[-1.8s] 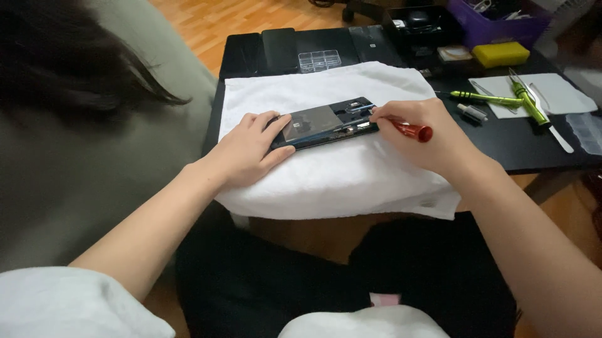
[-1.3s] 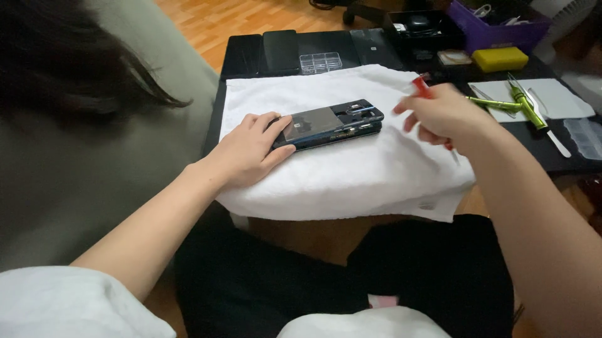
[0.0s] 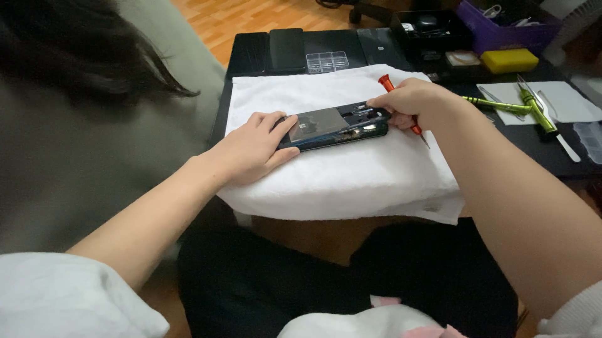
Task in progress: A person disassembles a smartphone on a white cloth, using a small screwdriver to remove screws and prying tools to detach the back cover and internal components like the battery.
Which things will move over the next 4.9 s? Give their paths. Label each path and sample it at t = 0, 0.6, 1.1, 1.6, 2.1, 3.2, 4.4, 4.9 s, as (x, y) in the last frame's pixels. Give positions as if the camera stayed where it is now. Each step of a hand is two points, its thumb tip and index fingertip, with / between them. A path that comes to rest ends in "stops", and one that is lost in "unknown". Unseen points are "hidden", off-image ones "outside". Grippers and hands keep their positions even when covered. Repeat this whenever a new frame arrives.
opened black smartphone: (329, 128) (330, 127) (328, 126) (328, 128) (327, 127) (325, 137) (313, 135) (314, 135)
red precision screwdriver: (404, 110) (400, 110) (391, 111) (383, 111) (382, 110) (340, 170) (461, 160) (404, 189)
left hand: (298, 146)/(295, 117) (296, 146)/(296, 119) (296, 144)/(295, 118) (305, 158)/(293, 121) (303, 151)/(293, 119) (319, 177)/(323, 116) (337, 174)/(348, 128) (337, 174)/(348, 127)
right hand: (375, 106)/(387, 111) (372, 99)/(385, 106) (364, 129)/(372, 107) (360, 116)/(374, 118) (364, 119)/(373, 118) (335, 173)/(341, 163) (488, 145)/(442, 137) (393, 195)/(379, 177)

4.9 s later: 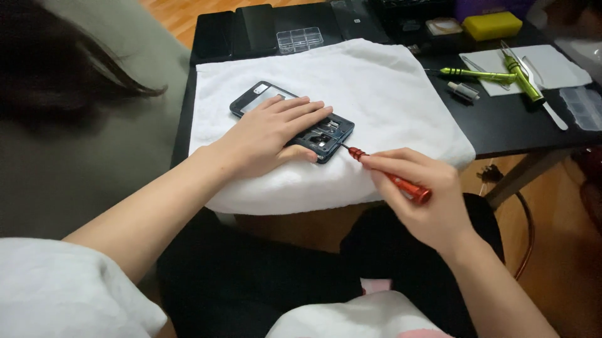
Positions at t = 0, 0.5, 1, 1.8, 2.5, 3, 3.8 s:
red precision screwdriver: (388, 173) (371, 179) (381, 178) (403, 123) (405, 150) (384, 174) (383, 162)
left hand: (319, 161)/(328, 109) (320, 160)/(330, 110) (321, 158)/(333, 114) (321, 155)/(333, 117) (321, 153)/(334, 117) (325, 147)/(334, 115) (325, 144)/(327, 109)
right hand: (377, 179)/(361, 162) (361, 176)/(348, 156) (371, 172)/(365, 155) (388, 118)/(375, 124) (392, 142)/(378, 139) (373, 172)/(363, 157) (368, 154)/(357, 145)

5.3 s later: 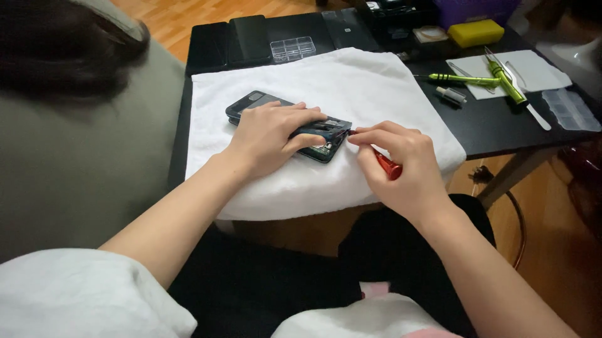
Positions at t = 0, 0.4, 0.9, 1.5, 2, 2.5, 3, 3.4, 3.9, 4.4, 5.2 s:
opened black smartphone: (289, 124) (291, 124) (293, 124) (290, 125) (291, 124) (293, 123) (294, 124) (293, 122) (298, 118) (292, 112) (296, 93)
red precision screwdriver: (374, 154) (368, 164) (393, 124) (355, 102) stops
left hand: (326, 140)/(323, 115) (324, 144)/(325, 117) (326, 160)/(326, 117) (327, 162)/(324, 119) (326, 160)/(323, 119) (327, 161)/(323, 118) (324, 163)/(316, 110) (303, 151)/(268, 106) (262, 115)/(257, 123) (249, 112)/(250, 116) (267, 83)/(271, 71)
right hand: (367, 144)/(346, 144) (364, 160)/(345, 152) (392, 124)/(379, 117) (342, 124)/(347, 96) (313, 169)/(318, 103) (329, 170)/(321, 107) (330, 170)/(325, 107) (327, 169)/(321, 104) (327, 165)/(321, 101) (319, 149)/(327, 91) (300, 138)/(317, 114)

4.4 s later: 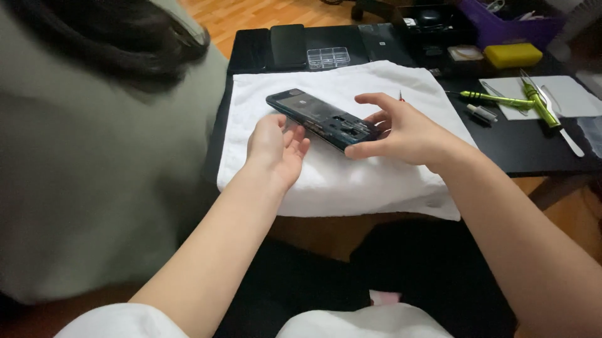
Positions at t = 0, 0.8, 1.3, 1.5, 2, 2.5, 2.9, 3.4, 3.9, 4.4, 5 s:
opened black smartphone: (322, 119) (326, 102) (325, 108) (323, 107) (322, 108) (323, 109) (321, 111) (322, 113) (320, 117) stops
red precision screwdriver: (402, 100) (402, 100) (402, 100) (402, 100) (402, 100) (402, 100) (402, 100) (402, 100) (402, 100) (403, 125) (388, 193)
left hand: (280, 116)/(278, 120) (299, 90)/(302, 79) (300, 100)/(291, 93) (303, 101)/(290, 103) (270, 84)/(291, 97) (169, 81)/(232, 43) (94, 54)/outside (301, 159)/(301, 107) (315, 151)/(320, 96) (312, 155)/(306, 144) (317, 151)/(308, 142)
right hand: (346, 158)/(357, 102) (328, 145)/(345, 124) (333, 152)/(333, 128) (333, 151)/(330, 127) (335, 150)/(332, 127) (335, 149)/(331, 127) (328, 149)/(325, 126) (333, 151)/(340, 135) (342, 139)/(349, 145) (412, 134)/(388, 122) (366, 180)/(360, 172)

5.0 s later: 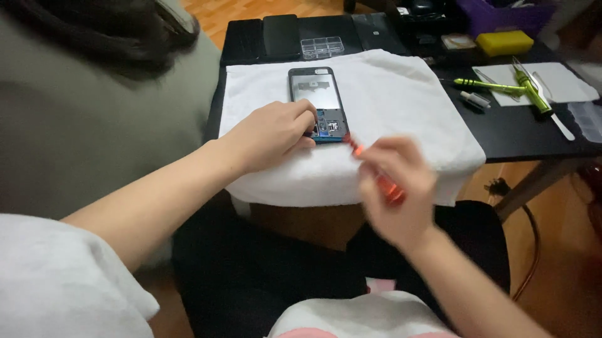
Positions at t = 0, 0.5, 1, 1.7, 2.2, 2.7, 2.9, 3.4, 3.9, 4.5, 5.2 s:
red precision screwdriver: (373, 169) (344, 181) (340, 172) (346, 168) (356, 188) (348, 177) (345, 175) (352, 170) (362, 183) (363, 188) (358, 185)
left hand: (313, 137)/(304, 129) (320, 138)/(304, 126) (318, 135)/(305, 128) (304, 135)/(305, 88) (301, 142)/(303, 99) (305, 139)/(306, 103) (304, 140)/(307, 103) (307, 142)/(308, 105) stops
right hand: (362, 165)/(356, 157) (336, 183)/(327, 177) (333, 172)/(324, 157) (332, 165)/(325, 156) (350, 194)/(333, 185) (343, 194)/(328, 179) (340, 192)/(326, 178) (343, 167)/(333, 166) (360, 189)/(338, 177) (359, 197)/(338, 189) (351, 196)/(333, 184)

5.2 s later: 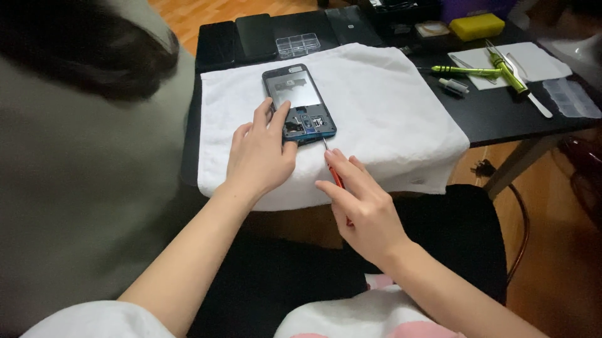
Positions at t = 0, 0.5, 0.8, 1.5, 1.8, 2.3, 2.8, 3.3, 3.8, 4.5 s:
red precision screwdriver: (339, 180) (328, 174) (336, 169) (342, 177) (341, 175) (336, 170) (350, 148) (348, 156) (389, 170) (347, 94)
left hand: (288, 144)/(286, 104) (294, 144)/(288, 105) (295, 143)/(289, 104) (294, 144)/(288, 104) (296, 143)/(289, 108) (297, 144)/(292, 111) (302, 142)/(292, 109) (301, 141)/(290, 106) (300, 136)/(269, 95) (297, 131)/(269, 90)
right hand: (336, 191)/(317, 181) (323, 185)/(312, 169) (331, 164)/(315, 160) (341, 182)/(320, 173) (336, 178)/(318, 171) (330, 168)/(316, 149) (339, 142)/(323, 139) (338, 152)/(319, 149) (387, 153)/(368, 139) (308, 113)/(326, 92)

